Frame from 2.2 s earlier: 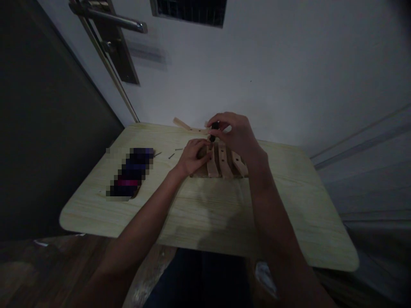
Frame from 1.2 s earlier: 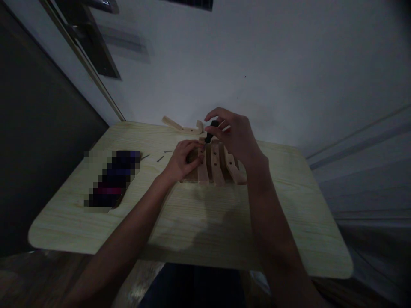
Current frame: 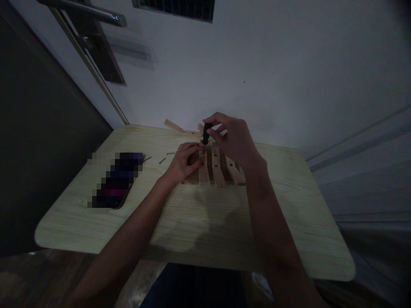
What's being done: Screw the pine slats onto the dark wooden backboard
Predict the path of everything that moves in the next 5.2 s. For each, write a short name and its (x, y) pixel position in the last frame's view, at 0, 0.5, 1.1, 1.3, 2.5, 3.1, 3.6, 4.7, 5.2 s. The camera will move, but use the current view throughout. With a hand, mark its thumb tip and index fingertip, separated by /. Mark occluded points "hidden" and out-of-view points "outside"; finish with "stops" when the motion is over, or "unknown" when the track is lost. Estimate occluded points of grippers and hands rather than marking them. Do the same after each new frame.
right hand: (208, 131)/(203, 125) (205, 130)/(201, 124) (205, 131)/(204, 126) (207, 131)/(205, 125) (208, 132)/(202, 126) (197, 137)/(211, 137) (198, 131)/(215, 138) (213, 127)/(206, 125) (206, 132)/(210, 131)

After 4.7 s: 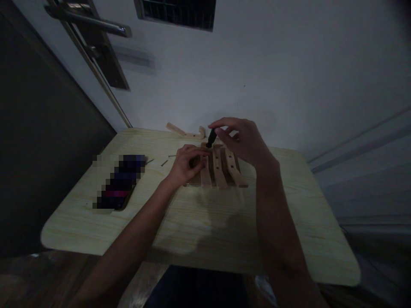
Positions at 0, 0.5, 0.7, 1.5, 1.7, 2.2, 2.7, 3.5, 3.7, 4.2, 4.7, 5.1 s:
right hand: (215, 130)/(209, 128) (208, 135)/(212, 134) (205, 134)/(217, 137) (203, 135)/(207, 131) (210, 135)/(202, 129) (209, 134)/(207, 130) (213, 131)/(203, 120) (215, 136)/(200, 132) (216, 136)/(201, 131) (202, 135)/(211, 133) (212, 134)/(205, 130) (206, 135)/(207, 130)

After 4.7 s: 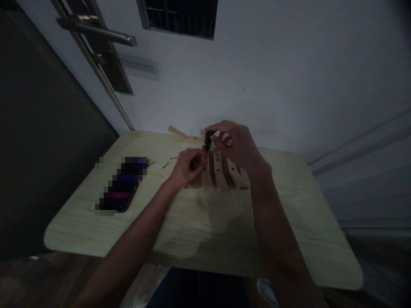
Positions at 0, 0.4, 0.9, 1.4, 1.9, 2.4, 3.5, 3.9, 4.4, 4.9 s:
right hand: (213, 137)/(207, 134) (207, 138)/(208, 134) (212, 137)/(202, 133) (212, 138)/(204, 133) (204, 138)/(207, 134) (207, 139)/(198, 129) (201, 138)/(210, 135) (209, 138)/(204, 128) (206, 140)/(206, 134) (208, 142)/(203, 140)

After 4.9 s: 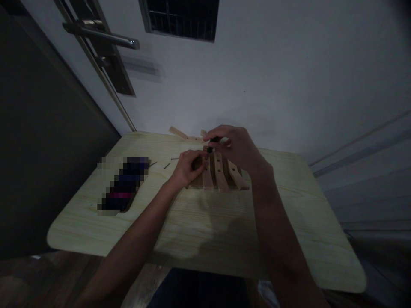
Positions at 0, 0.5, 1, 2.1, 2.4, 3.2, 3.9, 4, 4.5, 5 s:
right hand: (209, 143)/(204, 141) (206, 139)/(211, 137) (217, 139)/(205, 135) (208, 140)/(209, 135) (216, 140)/(206, 129) (205, 142)/(211, 138) (205, 137)/(209, 136) (203, 136)/(212, 136) (216, 138)/(207, 134) (205, 140)/(208, 134)

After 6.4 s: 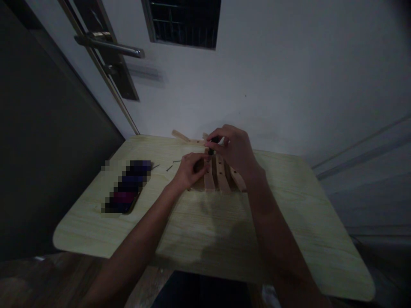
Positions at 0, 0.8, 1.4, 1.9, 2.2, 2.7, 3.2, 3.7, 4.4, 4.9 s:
right hand: (205, 141)/(208, 142) (206, 140)/(215, 139) (208, 143)/(215, 142) (215, 142)/(204, 138) (204, 142)/(214, 142) (213, 139)/(204, 139) (206, 139)/(213, 136) (216, 139)/(209, 134) (210, 142)/(206, 138) (209, 140)/(215, 141)

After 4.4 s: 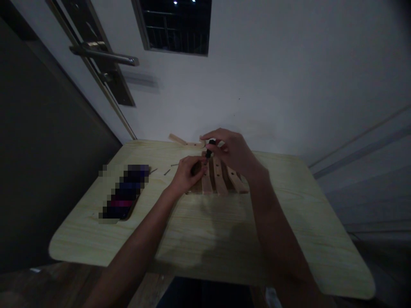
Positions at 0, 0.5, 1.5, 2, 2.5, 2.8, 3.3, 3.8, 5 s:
right hand: (205, 146)/(202, 142) (205, 144)/(211, 144) (200, 146)/(209, 145) (212, 144)/(201, 142) (203, 144)/(213, 144) (207, 144)/(204, 144) (206, 146)/(206, 137) (211, 142)/(203, 141) (213, 142)/(209, 140)

